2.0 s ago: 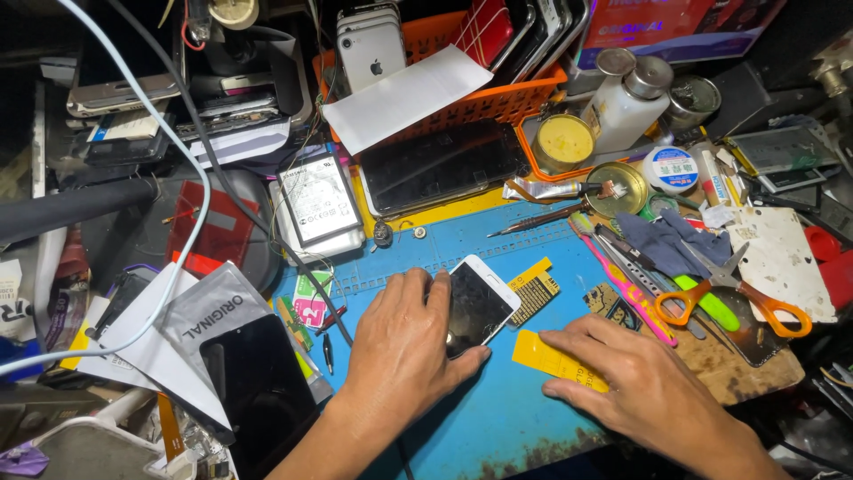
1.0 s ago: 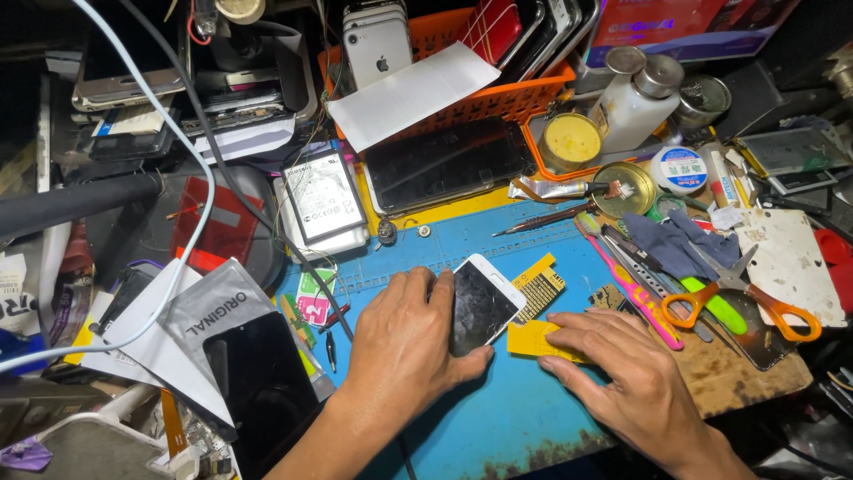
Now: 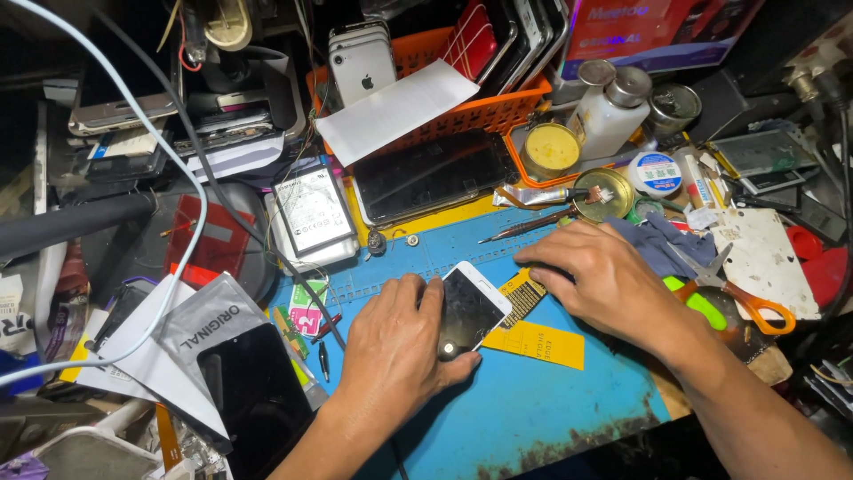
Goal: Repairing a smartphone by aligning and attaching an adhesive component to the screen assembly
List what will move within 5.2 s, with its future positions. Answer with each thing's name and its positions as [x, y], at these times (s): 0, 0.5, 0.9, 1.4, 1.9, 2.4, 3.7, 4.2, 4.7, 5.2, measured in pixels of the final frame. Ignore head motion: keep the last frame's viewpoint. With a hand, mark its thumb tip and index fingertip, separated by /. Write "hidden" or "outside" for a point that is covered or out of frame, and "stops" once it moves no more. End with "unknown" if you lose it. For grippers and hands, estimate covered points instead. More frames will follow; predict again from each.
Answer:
yellow plastic card: [534, 343] [534, 343] [534, 343] [534, 343] [540, 343] [538, 329] [533, 325] [532, 325] [533, 318] [534, 318]
thin yellow strip: [516, 281] [573, 269] [571, 275] [580, 274] [598, 276] stops
right hand: [532, 277]/[517, 261] [618, 264]/[605, 254] [546, 358]/[553, 314] [577, 310]/[576, 287] [546, 364]/[554, 324] [551, 346]/[551, 322] [551, 320]/[537, 282] [553, 310]/[543, 292] [552, 306]/[544, 289] [550, 311]/[535, 287]

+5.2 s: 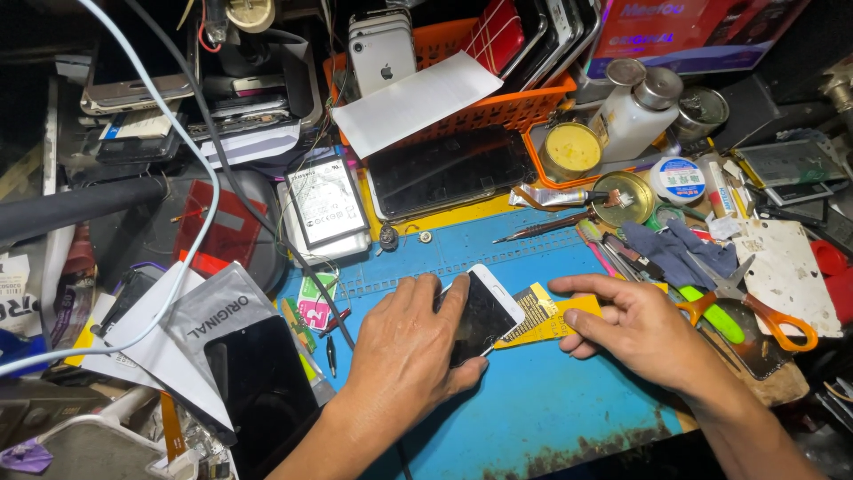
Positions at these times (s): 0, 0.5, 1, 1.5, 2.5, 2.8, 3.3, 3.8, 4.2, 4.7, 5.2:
yellow plastic card: [548, 323] [550, 326] [553, 320] [554, 321] [554, 320] [556, 327] [553, 323] [557, 321] [562, 331] [559, 372] [555, 369]
black and gold printed card: [530, 309] [530, 309] [530, 309] [530, 309] [530, 309] [530, 309] [530, 309] [530, 309] [536, 328] [523, 351] [524, 356]
left hand: [480, 366]/[463, 278] [486, 360]/[511, 297] [487, 357]/[522, 311] [485, 362]/[479, 271] [486, 361]/[473, 272] [484, 362]/[472, 271] [484, 364]/[474, 273] [484, 364]/[477, 272] [485, 364]/[474, 272] [487, 363]/[472, 272] [486, 361]/[505, 291]
right hand: [565, 316]/[550, 290] [566, 320]/[552, 306] [567, 309]/[549, 294] [560, 313]/[542, 305] [565, 315]/[550, 303] [564, 329]/[558, 304] [564, 323]/[559, 300] [559, 324]/[545, 277] [543, 333]/[534, 301] [528, 371]/[533, 345] [545, 394]/[543, 322]

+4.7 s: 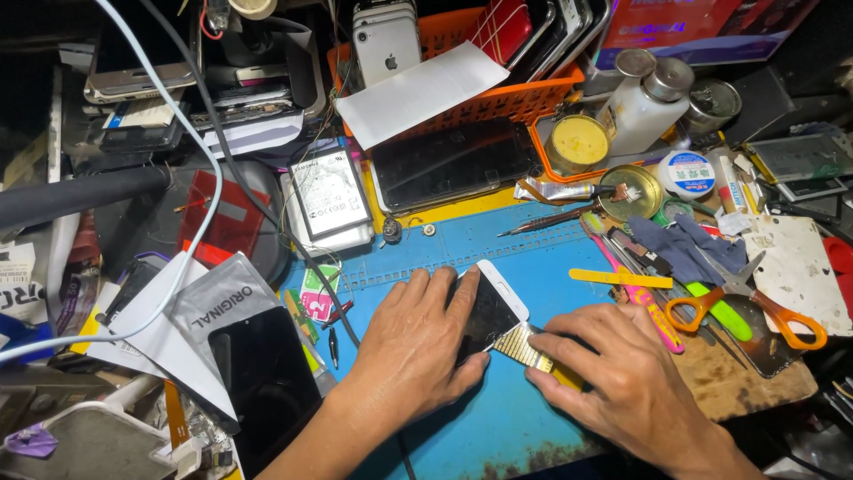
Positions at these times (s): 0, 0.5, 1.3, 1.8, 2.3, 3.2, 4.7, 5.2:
yellow plastic card: [560, 369] [556, 366] [567, 358] [561, 333] [558, 322] [556, 304] [546, 306] [546, 305]
left hand: [487, 359]/[474, 267] [486, 357]/[507, 287] [490, 354]/[524, 307] [472, 360]/[533, 339] [472, 359]/[528, 343] [474, 356]/[527, 338] [479, 369]/[460, 267] [479, 371]/[462, 266]
right hand: [528, 367]/[534, 342] [546, 391]/[545, 318] [561, 367]/[536, 331] [567, 349]/[564, 332] [544, 318]/[547, 318] [540, 304]/[535, 291] [527, 303]/[533, 306] [527, 302]/[534, 305]

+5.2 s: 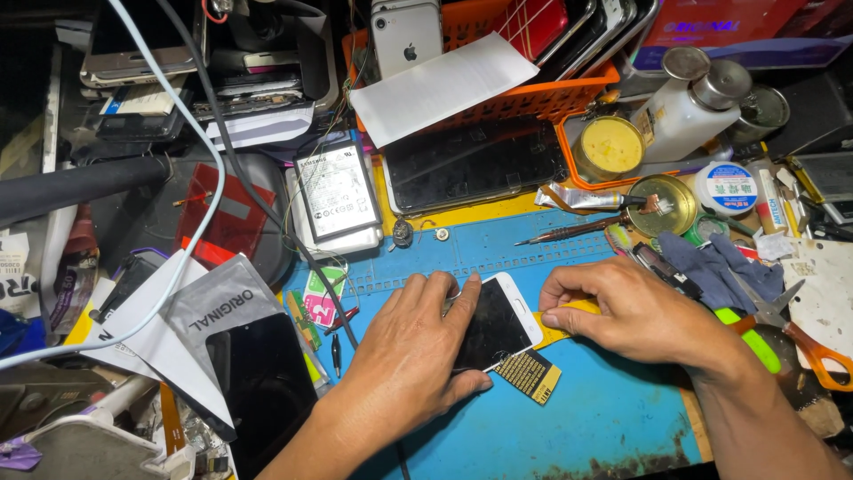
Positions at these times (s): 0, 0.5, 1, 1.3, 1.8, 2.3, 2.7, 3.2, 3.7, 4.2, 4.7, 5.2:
yellow plastic card: [564, 323] [561, 313] [560, 310] [562, 307] [560, 311] [561, 305] [562, 305] [562, 310] [557, 303] stops
right hand: [544, 319]/[550, 321] [542, 306]/[541, 311] [541, 303]/[538, 310] [540, 301]/[537, 304] [546, 299]/[552, 306] [543, 302]/[547, 304] [543, 301]/[545, 308] [548, 301]/[550, 309] [543, 296]/[544, 302] [541, 295]/[542, 301] [535, 302]/[540, 310] [533, 297]/[536, 308]

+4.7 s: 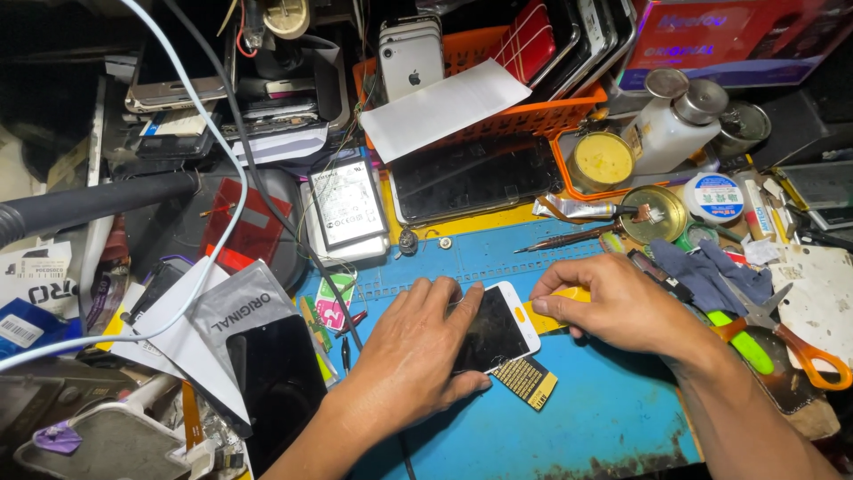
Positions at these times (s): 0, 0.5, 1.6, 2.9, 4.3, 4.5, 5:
yellow plastic card: [554, 309] [554, 307] [549, 299] [553, 300] [552, 296] stops
right hand: [533, 305]/[538, 313] [531, 300]/[534, 311] [524, 293]/[528, 302] [533, 296]/[529, 300] [533, 290]/[532, 298] stops

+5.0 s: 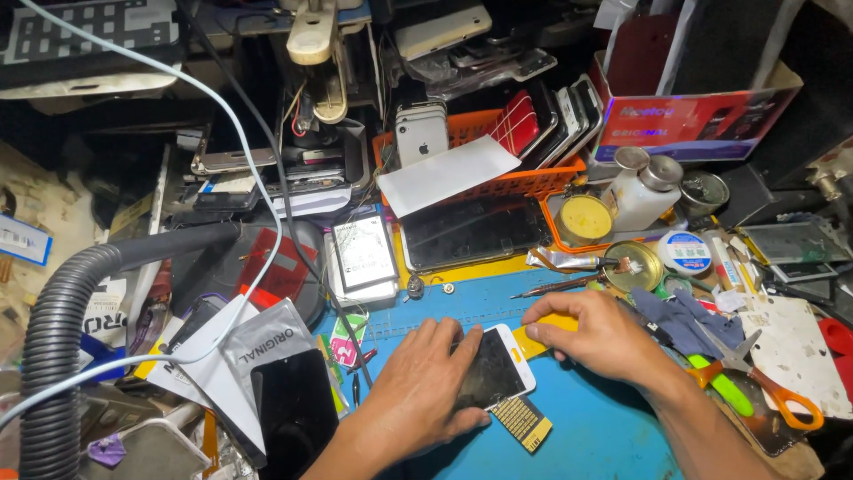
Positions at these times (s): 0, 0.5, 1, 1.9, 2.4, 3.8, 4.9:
white smartphone with cracked screen: [472, 373] [473, 377] [476, 382] [476, 383] [480, 377] [486, 382] [487, 383]
yellow plastic card: [544, 335] [546, 339] [556, 346] [558, 346] [554, 372] [567, 441] [579, 414]
black and gold printed card: [521, 421] [521, 421] [520, 449] [520, 450] [512, 447] [460, 450] [461, 450]
left hand: [488, 423]/[479, 327] [488, 424]/[489, 333] [485, 432]/[505, 347] [488, 430]/[508, 347] [478, 425]/[491, 346] [467, 408]/[454, 337] [470, 402]/[456, 312]
right hand: [526, 329]/[525, 334] [529, 335]/[528, 336] [541, 340]/[539, 343] [535, 350]/[528, 333] [537, 436]/[522, 354] [538, 456]/[545, 402] [566, 405]/[566, 407]

